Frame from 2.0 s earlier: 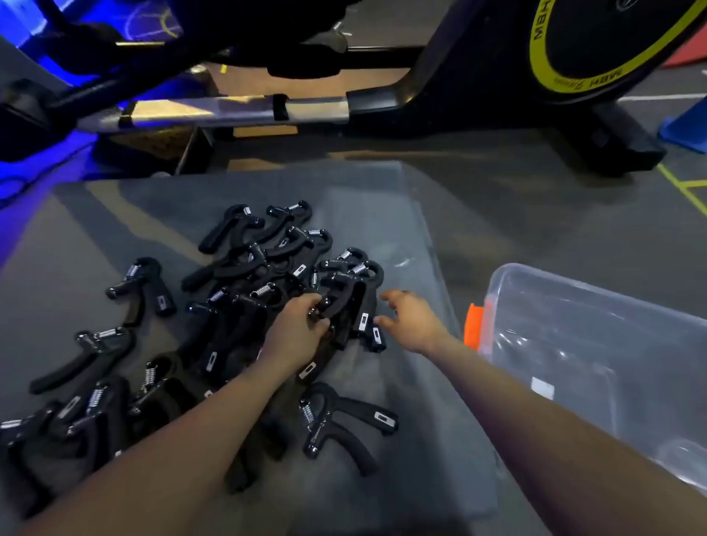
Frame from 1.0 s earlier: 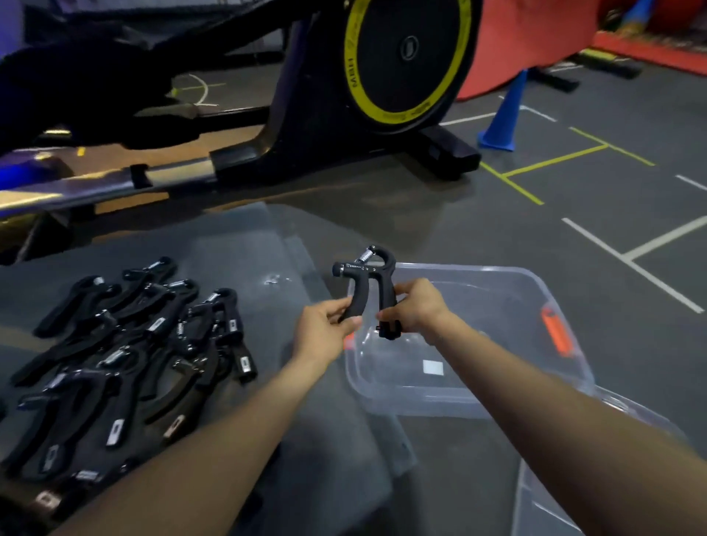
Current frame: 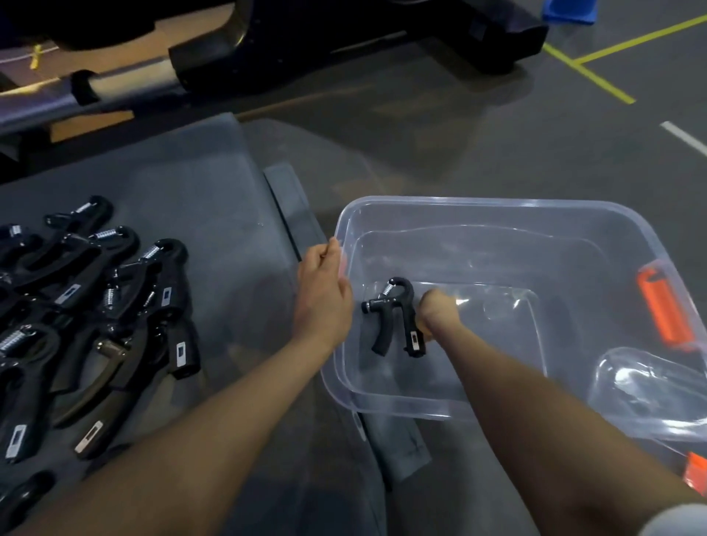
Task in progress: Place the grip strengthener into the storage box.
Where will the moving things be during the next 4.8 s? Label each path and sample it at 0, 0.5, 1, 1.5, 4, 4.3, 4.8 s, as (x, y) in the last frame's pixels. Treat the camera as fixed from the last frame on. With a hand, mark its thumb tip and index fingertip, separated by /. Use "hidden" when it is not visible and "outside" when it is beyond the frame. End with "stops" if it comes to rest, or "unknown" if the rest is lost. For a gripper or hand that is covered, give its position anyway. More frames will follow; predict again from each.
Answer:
black grip strengthener: (165, 337) (165, 337) (158, 340) (152, 343) (390, 315) stops
left hand: (337, 271)/(332, 229) (340, 272)/(335, 232) (181, 328)/(181, 293) (77, 398)/(79, 365) (339, 295)/(336, 267) (338, 295)/(334, 264) (237, 287)/(239, 265)
right hand: (428, 316)/(424, 323) (402, 320)/(403, 305) (255, 263)/(264, 247) (170, 346)/(202, 347) (412, 326)/(409, 316) (406, 328)/(405, 310) (310, 232)/(316, 227)

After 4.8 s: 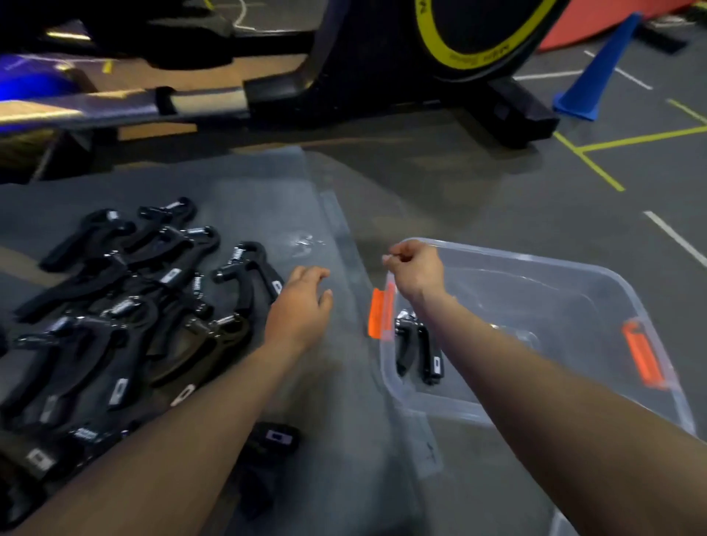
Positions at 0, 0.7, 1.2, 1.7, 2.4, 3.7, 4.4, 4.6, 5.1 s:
black grip strengthener: (252, 271) (263, 274) (411, 233) (466, 316) (425, 331) (426, 342) stops
black grip strengthener: (265, 453) (265, 453) (265, 453) (265, 453) (265, 453) (265, 453) (253, 416) (323, 366) (473, 321)
left hand: (328, 291)/(327, 274) (218, 301)/(217, 278) (377, 279)/(371, 241) (407, 293)/(404, 255) (394, 294)/(403, 251) (157, 481)/(161, 438) (203, 455)/(210, 415) (269, 390)/(269, 352) (430, 313)/(424, 279)
right hand: (384, 257)/(386, 254) (288, 283)/(300, 273) (436, 263)/(436, 262) (496, 341)/(495, 341) (442, 352)/(442, 348) (266, 432)/(276, 402) (304, 421)/(297, 401) (387, 384)/(380, 364) (530, 350)/(527, 347)

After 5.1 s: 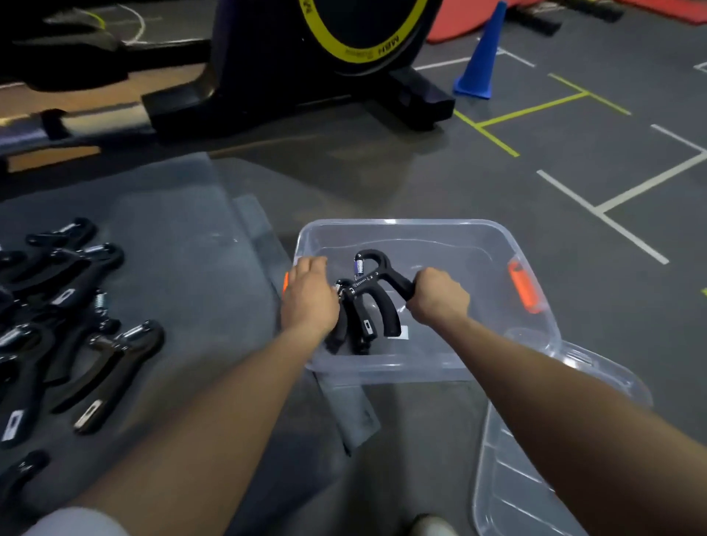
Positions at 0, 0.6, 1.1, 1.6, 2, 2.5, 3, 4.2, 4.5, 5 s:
black grip strengthener: (376, 285) (366, 299) (343, 302) (339, 314) (339, 314) (339, 314) (339, 314) (339, 314) hidden hidden
black grip strengthener: (117, 365) (117, 365) (117, 365) (117, 365) (117, 365) (116, 365) (132, 364) (346, 288) (341, 300) (344, 302)
left hand: (329, 284)/(321, 254) (306, 276)/(314, 239) (293, 280)/(310, 236) (295, 272)/(305, 237) (153, 331)/(149, 299) outside (11, 437)/(16, 400) (304, 285)/(299, 256) stops
right hand: (423, 299)/(419, 297) (400, 314)/(397, 308) (366, 318)/(367, 312) (352, 294)/(358, 273) (220, 292)/(236, 264) (93, 398)/(131, 385) (141, 381)/(157, 368) (365, 299)/(369, 297) (365, 306)/(368, 299) (348, 303)/(354, 285)

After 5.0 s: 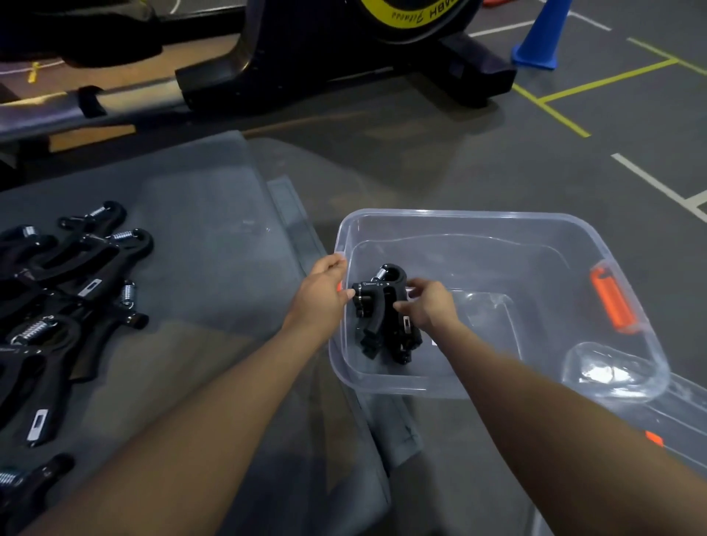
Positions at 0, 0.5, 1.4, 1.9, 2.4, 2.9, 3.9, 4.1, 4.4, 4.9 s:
black grip strengthener: outside outside outside outside (117, 345) (423, 235) (440, 311) (438, 315) (438, 324) (438, 324)
left hand: (349, 287)/(343, 254) (216, 367)/(214, 336) outside outside (160, 287)/(200, 304) (416, 238)/(407, 245) (404, 310)/(393, 274) (405, 310)/(395, 273) (404, 306)/(396, 272) (237, 283)/(229, 255)
right hand: (393, 307)/(399, 285) (283, 328)/(299, 297) outside/(61, 501) (93, 503)/(102, 482) (253, 359)/(216, 382) (430, 265)/(434, 268) (453, 325)/(455, 329) (455, 319)/(456, 318) (439, 304)/(442, 289) (281, 244)/(301, 216)

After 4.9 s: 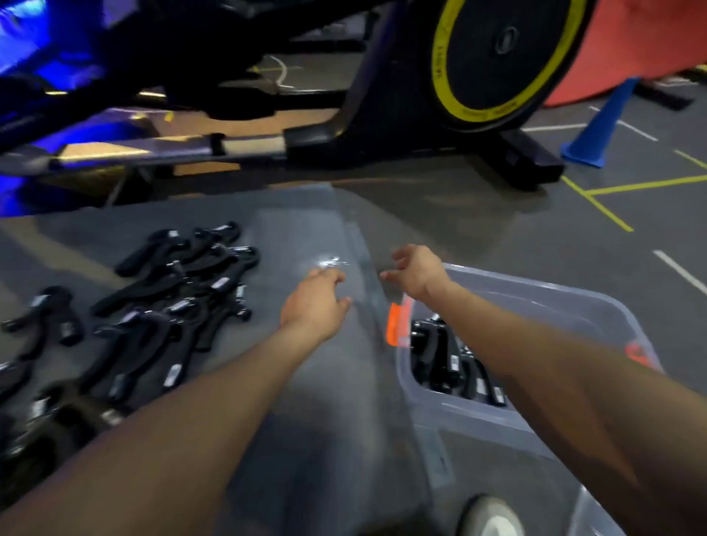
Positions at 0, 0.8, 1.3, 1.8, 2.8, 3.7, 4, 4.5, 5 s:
black grip strengthener: (173, 335) (178, 331) (189, 331) (386, 281) (507, 347) (482, 369) (484, 372) (495, 420) (495, 420)
clear storage box with orange latches: (528, 359) (528, 359) (528, 359) (528, 359) (517, 364) (529, 383) (524, 381) (545, 413) (516, 381)
left hand: (347, 298)/(341, 277) (106, 381)/(95, 358) (127, 350)/(121, 327) (356, 315)/(351, 292) (409, 326)/(402, 299) (413, 327)/(413, 302) (413, 328)/(414, 300) (427, 358)/(424, 330) (336, 321)/(328, 301)
right hand: (379, 276)/(393, 259) (161, 368)/(189, 362) (194, 355)/(208, 349) (404, 318)/(410, 314) (534, 379)/(541, 379) (513, 391)/(510, 387) (508, 384)/(504, 379) (506, 376)/(511, 355) (391, 315)/(404, 303)

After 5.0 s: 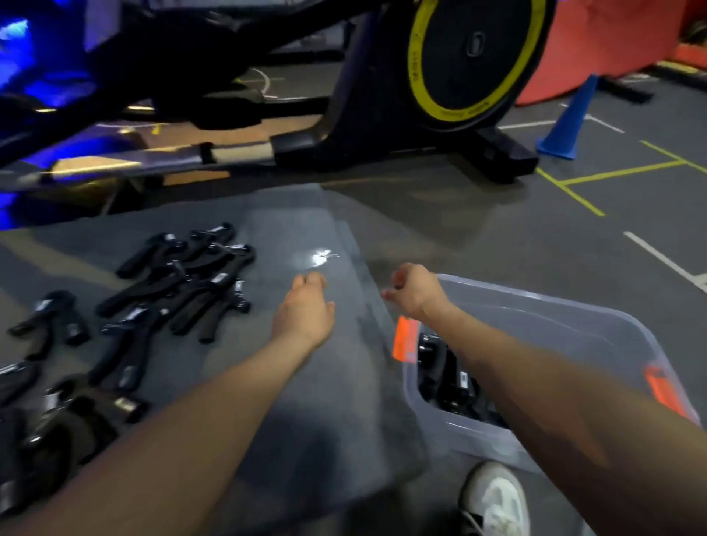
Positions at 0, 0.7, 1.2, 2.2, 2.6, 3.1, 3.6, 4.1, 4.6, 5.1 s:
black grip strengthener: (221, 306) (217, 310) (223, 312) (364, 286) (496, 304) (527, 367) (495, 375) (496, 376) (488, 375) (488, 375)
left hand: (331, 299)/(322, 284) (150, 336)/(146, 318) (162, 325)/(159, 310) (363, 286)/(341, 280) (466, 312)/(461, 286) (420, 311)/(420, 287) (415, 306)/(414, 281) (414, 315)/(415, 281) (396, 303)/(386, 278) (148, 374)/(133, 352)
right hand: (381, 293)/(392, 283) (199, 334)/(211, 334) (224, 327)/(233, 321) (382, 291)/(376, 296) (486, 329)/(506, 326) (532, 382)/(544, 377) (509, 387)/(508, 384) (510, 380)/(504, 371) (445, 310)/(452, 295) (214, 346)/(232, 319)

